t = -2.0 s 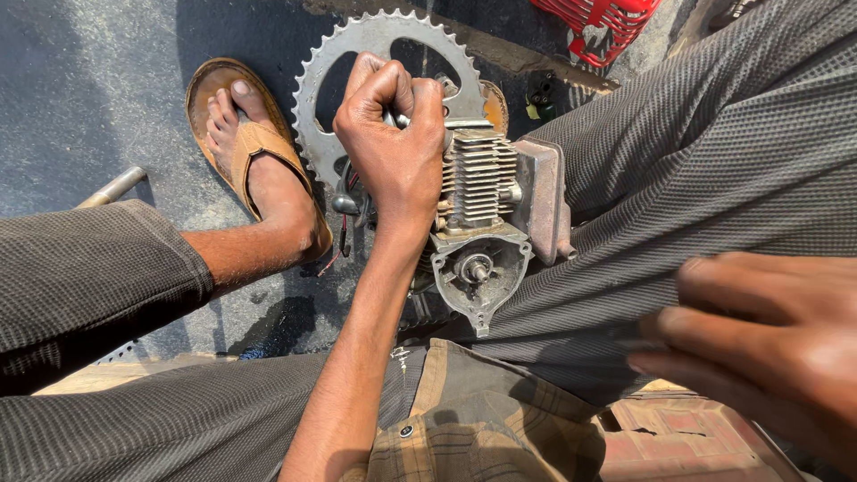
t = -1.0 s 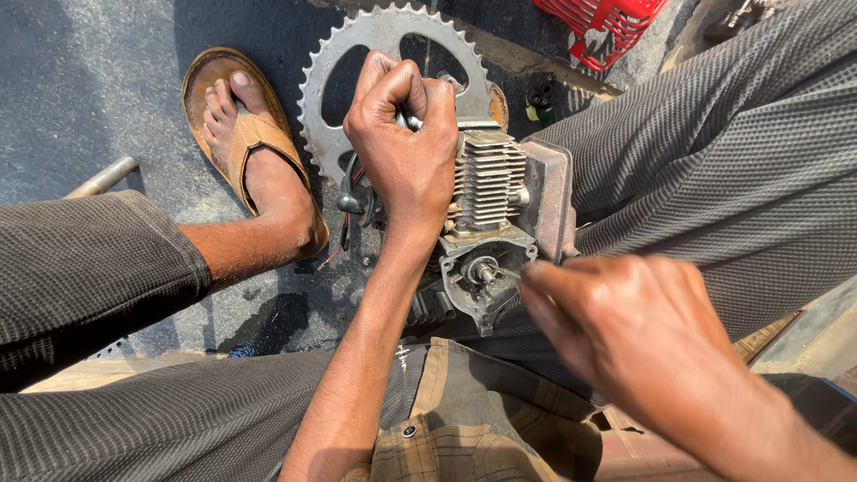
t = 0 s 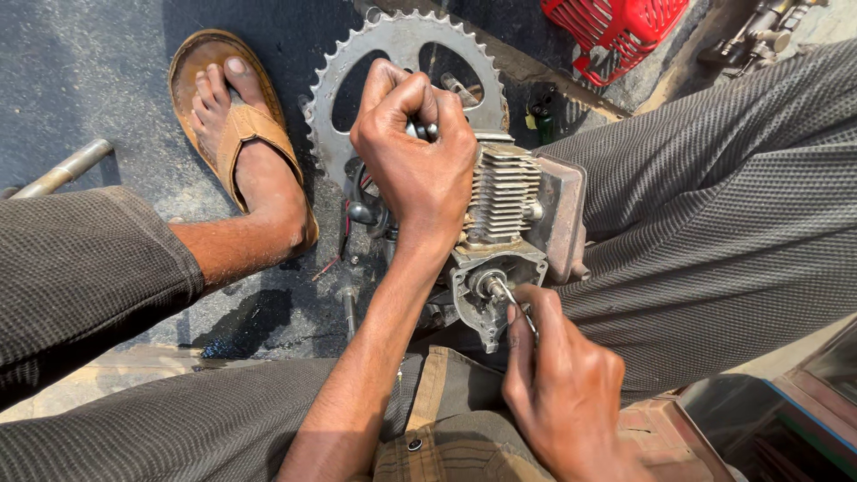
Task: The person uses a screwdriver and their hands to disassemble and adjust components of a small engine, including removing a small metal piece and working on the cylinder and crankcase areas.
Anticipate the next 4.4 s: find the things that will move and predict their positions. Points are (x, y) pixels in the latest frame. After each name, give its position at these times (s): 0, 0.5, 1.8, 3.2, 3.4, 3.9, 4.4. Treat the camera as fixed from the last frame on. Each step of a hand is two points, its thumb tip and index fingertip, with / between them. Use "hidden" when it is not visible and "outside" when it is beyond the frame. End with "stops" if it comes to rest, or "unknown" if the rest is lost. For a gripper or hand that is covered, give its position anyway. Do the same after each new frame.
small engine with finned cylinder: (493, 230) (499, 239) (506, 242) (503, 243) (505, 241) (497, 247) (490, 212)
green-handled screwdriver: (525, 316) (515, 334) (538, 348) (549, 333) (547, 328) hidden hidden
small grey metal cover: (422, 130) (424, 134) (425, 140) (420, 146) (423, 143) (434, 146) (435, 146)
left hand: (439, 95)/(416, 135) (447, 101)/(418, 138) (448, 114)/(422, 150) (446, 115)/(416, 157) (447, 112)/(415, 151) (454, 109)/(426, 150) (463, 110)/(432, 150)
right hand: (514, 312)/(519, 299) (524, 335)/(537, 331) (527, 328)/(537, 339) (562, 362)/(567, 338) (573, 364)/(565, 332) (534, 293)/(554, 286) (478, 254)/(551, 260)

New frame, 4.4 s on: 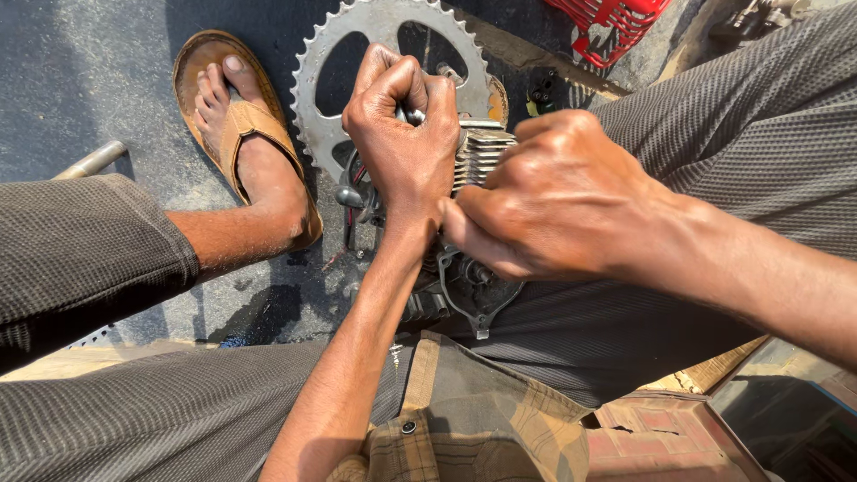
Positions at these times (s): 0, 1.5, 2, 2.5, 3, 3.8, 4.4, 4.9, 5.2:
small engine with finned cylinder: (469, 181) (494, 197) (490, 210) (489, 211) (493, 207) (487, 204) (490, 207) (480, 206) (478, 207)
green-handled screwdriver: hidden hidden (468, 291) (479, 310) (502, 304) (500, 273) (512, 280) (521, 278) (530, 274)
small grey metal cover: (410, 115) (407, 104) (416, 104) (415, 105) (413, 108) (417, 108) (424, 112) stops
left hand: (435, 78)/(405, 119) (464, 55)/(431, 104) (470, 54)/(431, 110) (466, 52)/(429, 112) (458, 55)/(423, 117) (456, 58)/(420, 116) (447, 65)/(421, 117) (438, 58)/(421, 108) (432, 61)/(423, 106)
right hand: (452, 219)/(528, 225) (345, 349)/(356, 317) (367, 403)/(376, 379) (425, 420)/(457, 399) (485, 397)/(503, 373) (513, 281)/(554, 312) (547, 308)/(549, 294) (558, 297)/(577, 302) (543, 295)/(561, 265)

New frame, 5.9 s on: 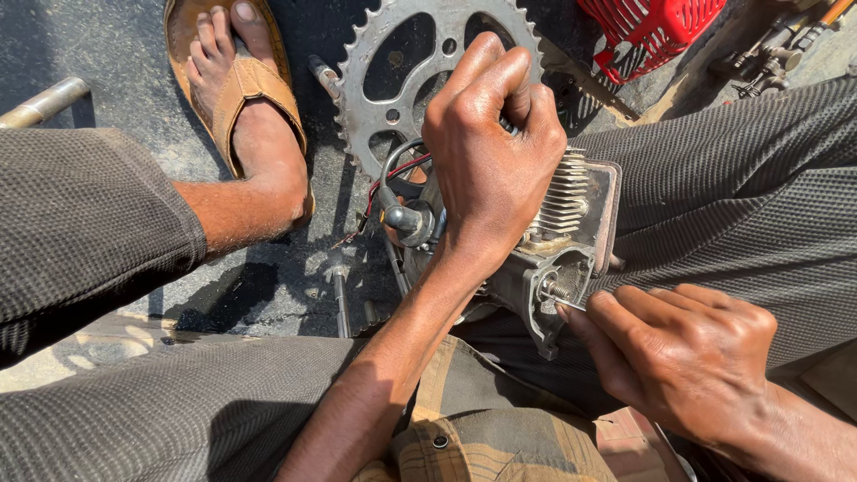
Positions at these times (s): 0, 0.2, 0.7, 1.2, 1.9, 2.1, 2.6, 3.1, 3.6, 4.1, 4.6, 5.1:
small engine with finned cylinder: (538, 238) (539, 237) (544, 238) (542, 237) (528, 235) (519, 229) stops
green-handled screwdriver: (573, 305) (576, 306) (579, 303) (569, 301) (538, 312) (516, 306) (510, 301) (523, 323) (549, 340) (537, 323) (571, 334) (549, 300)
small grey metal cover: (509, 125) (513, 124) hidden hidden (504, 113) (489, 102) (485, 97) (491, 98) (488, 97) (486, 96) (494, 100) (498, 97)
left hand: (528, 80)/(510, 121) (530, 78)/(511, 118) (532, 81)/(510, 119) (540, 75)/(522, 107) (529, 74)/(510, 95) (526, 66)/(496, 97) (531, 65)/(491, 90) (539, 77)/(498, 97) (535, 78)/(496, 105) (533, 81)/(496, 102) stops
right hand: (574, 314)/(623, 333) (575, 314)/(622, 335) (571, 317)/(620, 331) (570, 317)/(618, 334) (539, 327)/(577, 360) (521, 323)/(552, 357) (521, 306)/(550, 351) (542, 301)/(537, 338) (548, 295)/(554, 339) (542, 346)/(553, 328) (594, 350)/(594, 315) (569, 324)/(570, 297)

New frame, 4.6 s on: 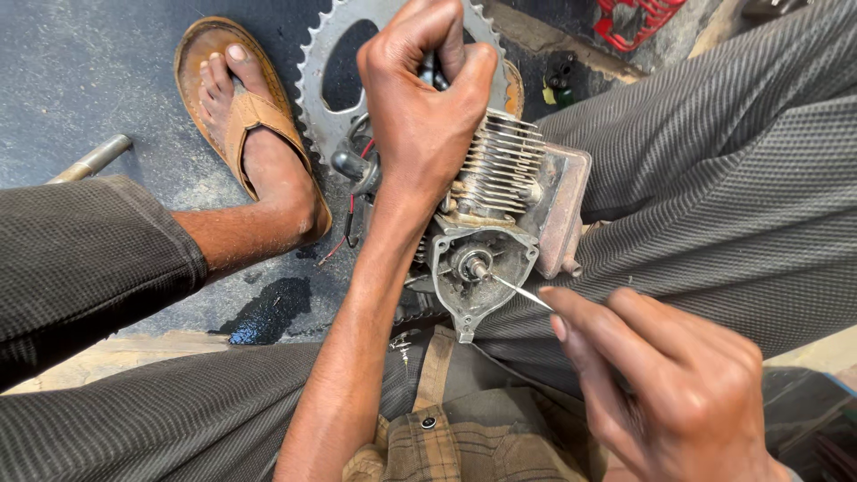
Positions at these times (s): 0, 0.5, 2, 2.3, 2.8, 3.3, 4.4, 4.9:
green-handled screwdriver: (546, 305) (521, 272) (504, 278) (507, 300) (507, 318) (521, 341) (534, 377) (521, 318)
left hand: (475, 46)/(431, 70) (473, 40)/(430, 69) (459, 32)/(427, 63) (456, 29)/(423, 66) (452, 36)/(420, 64) (456, 39)/(418, 69) (460, 34)/(426, 69) (452, 27)/(422, 63)
right hand: (574, 321)/(568, 283) (543, 295)/(544, 267) (505, 298)/(515, 294) (507, 307)/(518, 305) (499, 314)/(518, 305) (517, 335)/(525, 319) (514, 375)/(533, 355) (529, 339)/(527, 304)

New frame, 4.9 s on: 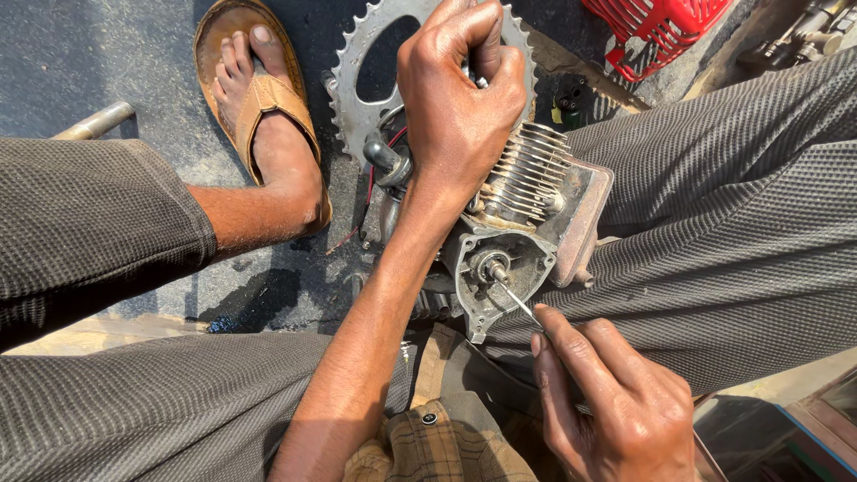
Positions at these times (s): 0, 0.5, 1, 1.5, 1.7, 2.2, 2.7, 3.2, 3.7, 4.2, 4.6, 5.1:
small engine with finned cylinder: (509, 214) (508, 216) (514, 222) (510, 219) (512, 220) (507, 214) (510, 216) (511, 210) (496, 203) (496, 204) (502, 209) (521, 213)
green-handled screwdriver: (536, 321) (524, 317) (578, 339) (565, 325) (562, 321) (600, 346) (548, 317) hidden hidden hidden hidden hidden
small grey metal cover: (475, 75) (475, 75) (480, 82) (471, 80) (474, 80) (469, 73) (468, 71) (470, 72) (467, 71) (461, 68) stops
left hand: (502, 46)/(471, 74) (503, 48)/(475, 79) (508, 56)/(474, 83) (503, 54)/(473, 89) (503, 53)/(474, 87) (502, 45)/(466, 69) (501, 50)/(465, 77) (496, 39)/(460, 73) (469, 26)/(449, 69) (471, 30)/(445, 66) (476, 38)/(439, 73) (483, 30)/(453, 75)
right hand: (541, 342)/(544, 308) (535, 334)/(534, 302) (535, 318)/(554, 309) (540, 331)/(543, 314) (551, 337)/(550, 316) (582, 350)/(587, 323) (558, 335)/(557, 307) (575, 319)/(535, 287) (542, 324)/(529, 290) (518, 301)/(524, 285) (524, 324)/(502, 275) (548, 310)/(506, 280)

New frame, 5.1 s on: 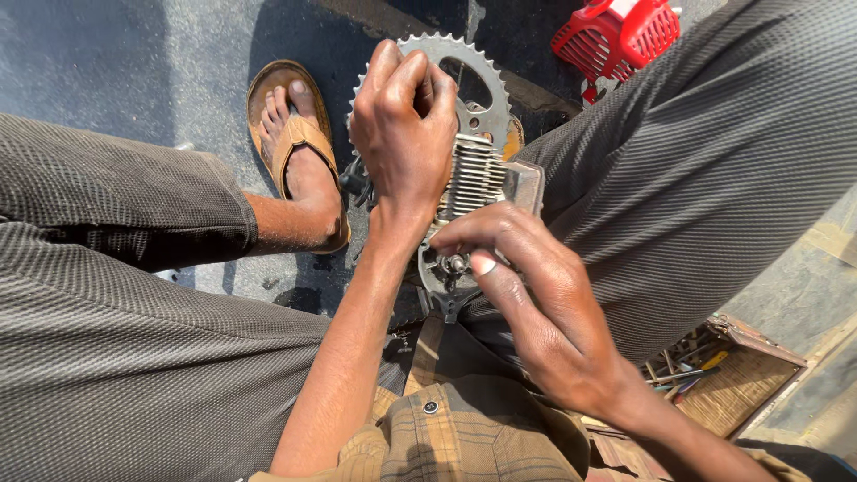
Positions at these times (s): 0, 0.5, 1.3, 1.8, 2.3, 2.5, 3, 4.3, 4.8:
small engine with finned cylinder: (469, 198) (490, 214) (533, 209) (528, 187) (518, 204) (483, 241) (529, 232) (443, 268) (568, 190)
small grey metal cover: (422, 102) (414, 96) (483, 41) (388, 9) outside stops
left hand: (435, 69)/(415, 103) (451, 59)/(421, 106) outside outside outside outside outside outside (578, 6)/(570, 29)
right hand: (480, 261)/(447, 240) (508, 303)/(472, 296) (558, 296)/(504, 275) (534, 283)/(487, 266) (503, 293)/(484, 272) (435, 284)/(434, 265) (557, 268)/(559, 251) (479, 339)/(431, 283) (596, 207)/(555, 133)

